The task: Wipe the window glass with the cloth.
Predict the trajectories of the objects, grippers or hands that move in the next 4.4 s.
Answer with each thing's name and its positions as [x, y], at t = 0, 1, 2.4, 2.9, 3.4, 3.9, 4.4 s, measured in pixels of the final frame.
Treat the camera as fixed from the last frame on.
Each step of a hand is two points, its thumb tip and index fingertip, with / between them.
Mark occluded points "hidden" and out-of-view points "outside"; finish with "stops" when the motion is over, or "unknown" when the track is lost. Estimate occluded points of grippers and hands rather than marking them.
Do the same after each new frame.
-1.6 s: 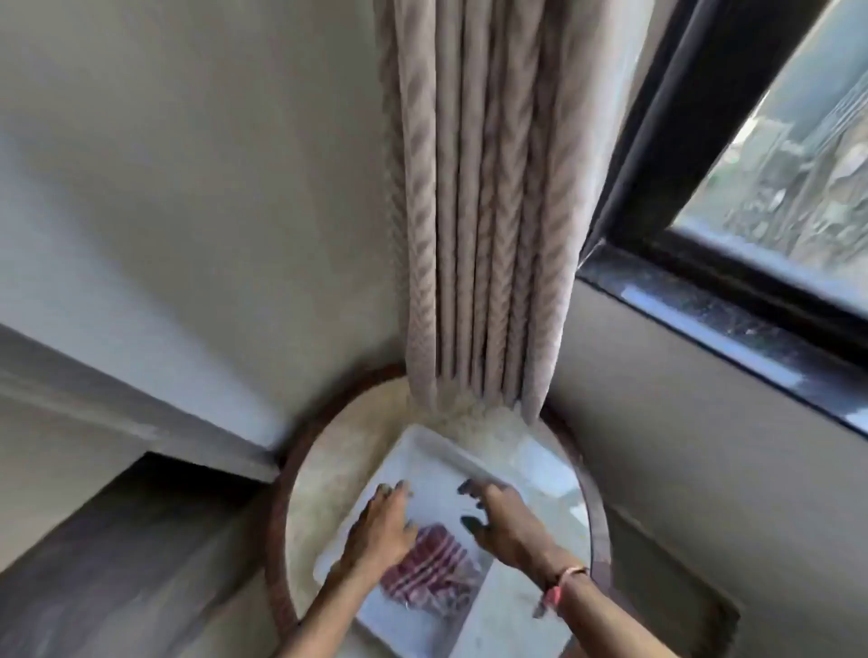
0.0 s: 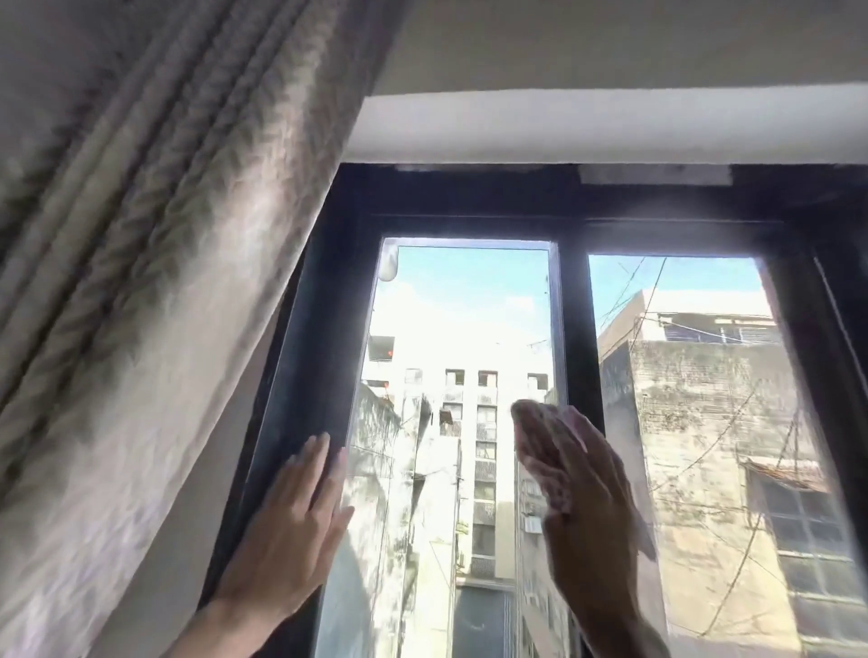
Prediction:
red and white checked cloth: [549, 454] [470, 501] [446, 577] [481, 648] outside [811, 567] [824, 572]
left hand: [351, 502]/[344, 458] [349, 538]/[344, 482] [348, 552]/[344, 491] [345, 554]/[344, 494] [348, 558]/[335, 501] [590, 526]/[572, 464] [584, 526]/[571, 463]
right hand: [583, 510]/[559, 444] [443, 494]/[444, 454] [374, 587]/[387, 516] outside/[408, 592] [434, 655]/[387, 628] [787, 521]/[790, 487] [776, 522]/[776, 477]

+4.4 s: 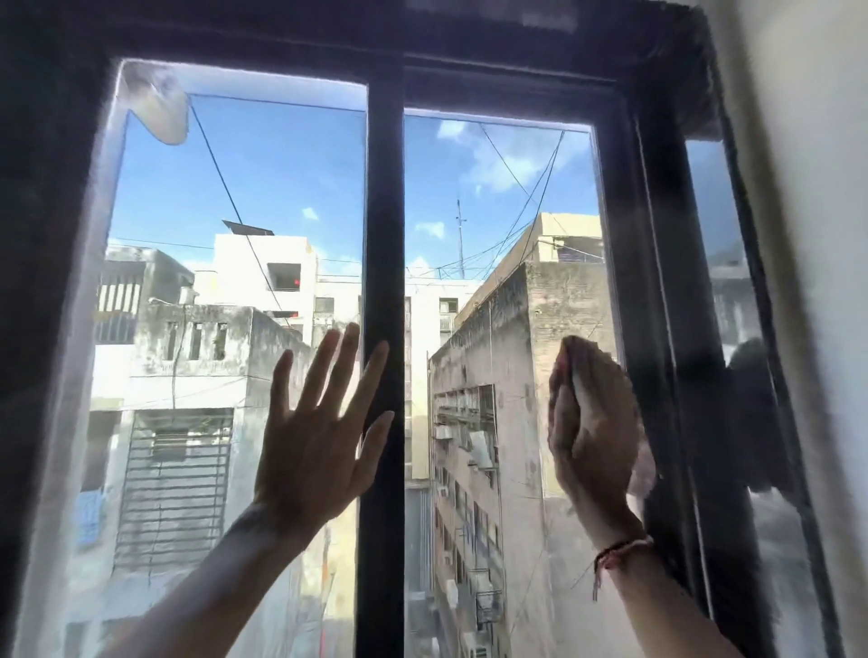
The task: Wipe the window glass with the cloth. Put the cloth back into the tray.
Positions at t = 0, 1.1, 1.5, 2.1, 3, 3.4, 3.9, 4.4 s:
red and white checked cloth: [590, 421] [558, 463] [502, 341] [581, 436] [551, 552] [513, 443] hidden hidden
right hand: [564, 384]/[572, 343] [496, 454]/[511, 396] [449, 317]/[449, 277] [543, 417]/[557, 365] [499, 559]/[483, 501] [476, 434]/[454, 403] outside unknown

